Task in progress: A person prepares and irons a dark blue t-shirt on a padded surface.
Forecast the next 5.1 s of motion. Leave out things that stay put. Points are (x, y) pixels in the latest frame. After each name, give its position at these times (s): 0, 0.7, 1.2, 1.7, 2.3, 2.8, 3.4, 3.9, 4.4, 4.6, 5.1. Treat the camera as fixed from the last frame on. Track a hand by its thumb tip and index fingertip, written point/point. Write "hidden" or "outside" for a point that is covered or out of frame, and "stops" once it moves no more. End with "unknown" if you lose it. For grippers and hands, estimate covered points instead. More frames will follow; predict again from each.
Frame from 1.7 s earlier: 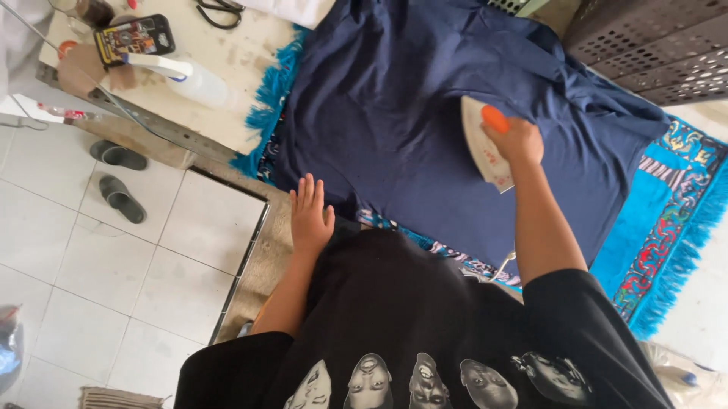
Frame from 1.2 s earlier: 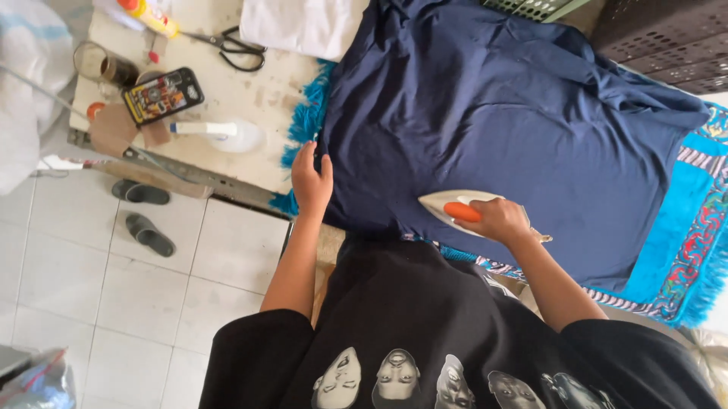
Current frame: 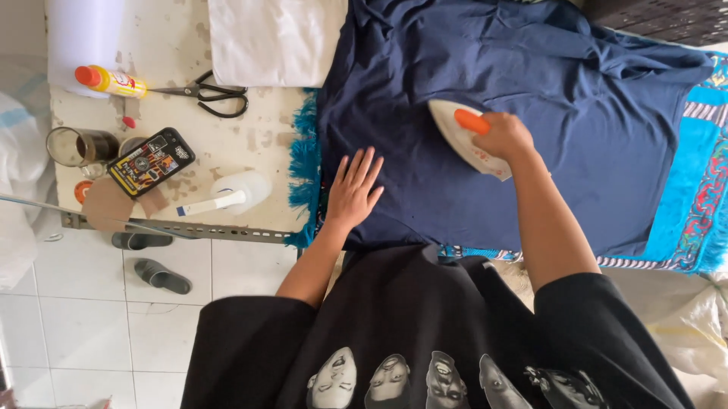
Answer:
white iron with orange handle: (473, 136) (460, 129) (432, 196) (424, 182) (416, 136) (389, 153) (384, 171) (404, 192) (413, 194) stops
left hand: (384, 184)/(384, 158) (349, 214)/(333, 189) (346, 222)/(331, 195) (343, 220)/(326, 193) (339, 206)/(336, 204) (351, 203)/(345, 201) (331, 196)/(333, 197) (352, 195)/(357, 190) (327, 166)/(316, 153) (325, 153)/(297, 143) (338, 160)/(331, 158)
right hand: (469, 140)/(479, 124) (460, 130)/(467, 117) (436, 205)/(437, 192) (428, 195)/(426, 179) (413, 139)/(419, 126) (389, 153)/(394, 140) (384, 174)/(388, 160) (402, 198)/(407, 186) (409, 202)/(417, 188) stops

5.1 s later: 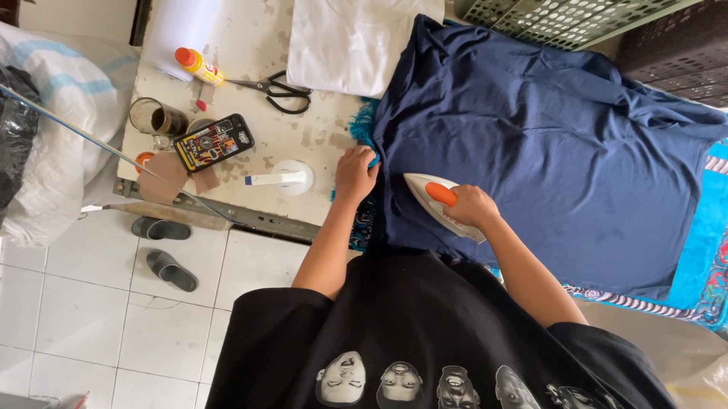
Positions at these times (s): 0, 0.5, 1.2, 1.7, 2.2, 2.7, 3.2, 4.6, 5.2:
white iron with orange handle: (445, 204) (440, 210) (414, 187) (418, 204) (425, 176) (464, 232) (486, 204) (599, 177) (634, 209)
left hand: (380, 164)/(374, 162) (386, 184)/(366, 191) (366, 189)/(363, 196) (365, 195)/(362, 199) (367, 197)/(362, 202) (379, 221)/(360, 212) (390, 215)/(366, 200) (467, 255)/(474, 226) (506, 253)/(510, 227)
right hand: (440, 210)/(448, 200) (438, 222)/(439, 210) (419, 193)/(418, 182) (423, 213)/(422, 205) (433, 185)/(433, 173) (472, 241)/(473, 234) (493, 217)/(493, 204) (602, 183)/(607, 171) (641, 210)/(652, 203)

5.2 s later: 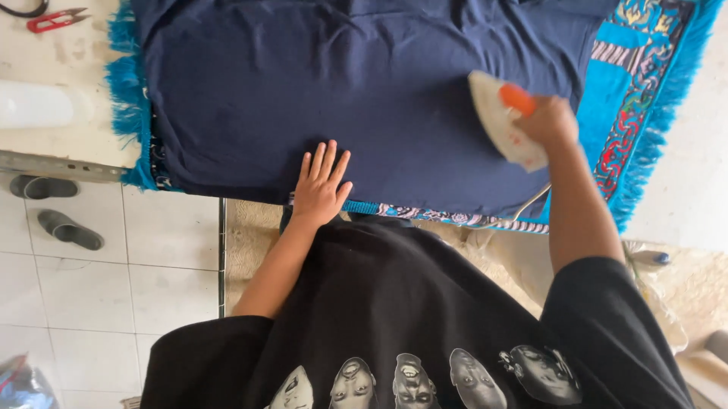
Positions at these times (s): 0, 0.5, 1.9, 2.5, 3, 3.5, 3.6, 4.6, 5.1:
white iron with orange handle: (510, 119) (444, 196) (530, 187) (514, 150) (446, 158) (433, 150) (415, 168) (371, 83) (351, 159)
left hand: (351, 183)/(349, 152) (350, 187)/(341, 152) (349, 186)/(341, 152) (322, 169)/(303, 132) (272, 134)/(257, 100) (267, 134)/(239, 97) (268, 135)/(239, 97) (238, 154)/(193, 119) (235, 153)/(187, 118)
right hand: (514, 120)/(530, 111) (448, 213)/(448, 204) (537, 199)/(537, 190) (509, 143)/(523, 149) (449, 165)/(464, 149) (433, 162)/(448, 147) (417, 177)/(430, 166) (376, 84)/(386, 72) (352, 166)/(350, 155)

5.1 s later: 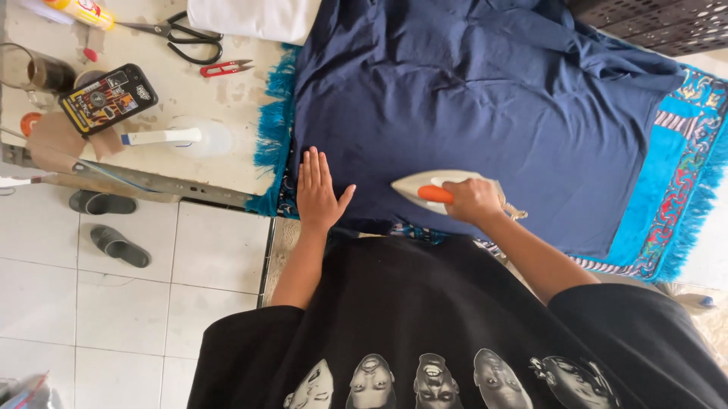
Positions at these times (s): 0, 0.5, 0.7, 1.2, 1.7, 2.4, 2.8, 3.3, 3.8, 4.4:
white iron with orange handle: (445, 194) (438, 160) (435, 200) (425, 174) (433, 147) (438, 138) (429, 192) (430, 207) (435, 172) (452, 126)
right hand: (447, 200)/(443, 191) (449, 166)/(452, 158) (438, 209)/(440, 201) (429, 182)/(431, 173) (434, 150)/(439, 141) (449, 140)/(447, 129) (432, 201)/(436, 193) (433, 219)/(435, 213) (442, 178)/(446, 174) (457, 129)/(461, 117)

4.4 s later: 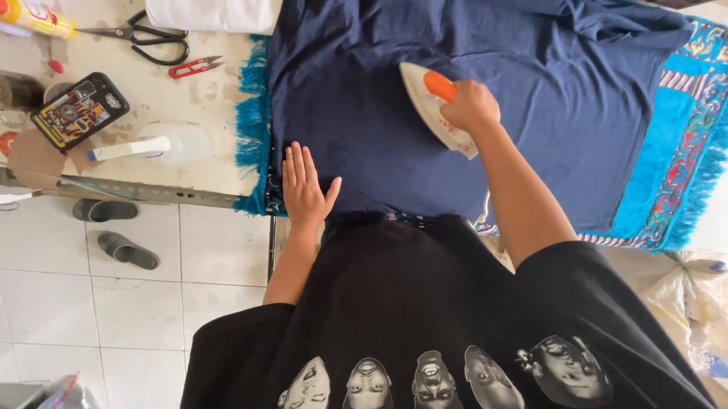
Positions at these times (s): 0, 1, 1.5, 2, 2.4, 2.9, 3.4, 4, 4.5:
white iron with orange handle: (440, 107) (486, 174) (539, 124) (539, 209) (582, 131) (576, 214) (611, 131) (536, 183) (523, 141)
left hand: (339, 177)/(305, 149) (342, 178)/(316, 149) (432, 194)/(430, 161) (433, 194)/(419, 157) (432, 195)/(417, 157) (430, 195)/(414, 156) (434, 193)/(415, 155) (429, 193)/(409, 156) (427, 193)/(408, 156)
right hand: (446, 111)/(449, 97) (491, 185)/(498, 176) (549, 125)/(557, 116) (544, 219)/(543, 211) (594, 132)/(612, 123) (584, 229)/(582, 217) (624, 132)/(628, 119) (543, 195)/(552, 191) (529, 145)/(537, 135)

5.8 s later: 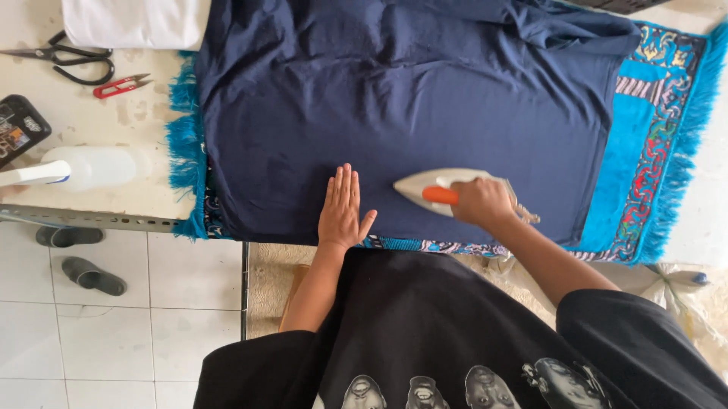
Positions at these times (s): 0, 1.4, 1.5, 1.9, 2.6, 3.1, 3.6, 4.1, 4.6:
white iron with orange handle: (448, 194) (388, 120) (388, 161) (381, 93) (349, 130) (327, 174) (319, 116) (299, 135) (283, 177)
dark blue t-shirt: (407, 114) (407, 114) (407, 114) (407, 114) (407, 114) (407, 114) (400, 105) (403, 100) (403, 99)
left hand: (376, 210)/(355, 172) (358, 202)/(327, 170) (336, 213)/(302, 185) (311, 236)/(281, 205) (274, 229)/(248, 208) (240, 194)/(220, 186) (221, 183)/(222, 187) (225, 184)/(225, 186) (226, 181)/(227, 186)
right hand: (456, 203)/(460, 197) (396, 125)/(405, 108) (398, 173)/(406, 163) (387, 89)/(397, 79) (356, 126)/(363, 119) (329, 188)/(340, 175) (322, 116)/(332, 105) (301, 134)/(313, 125) (290, 192)/(300, 181)

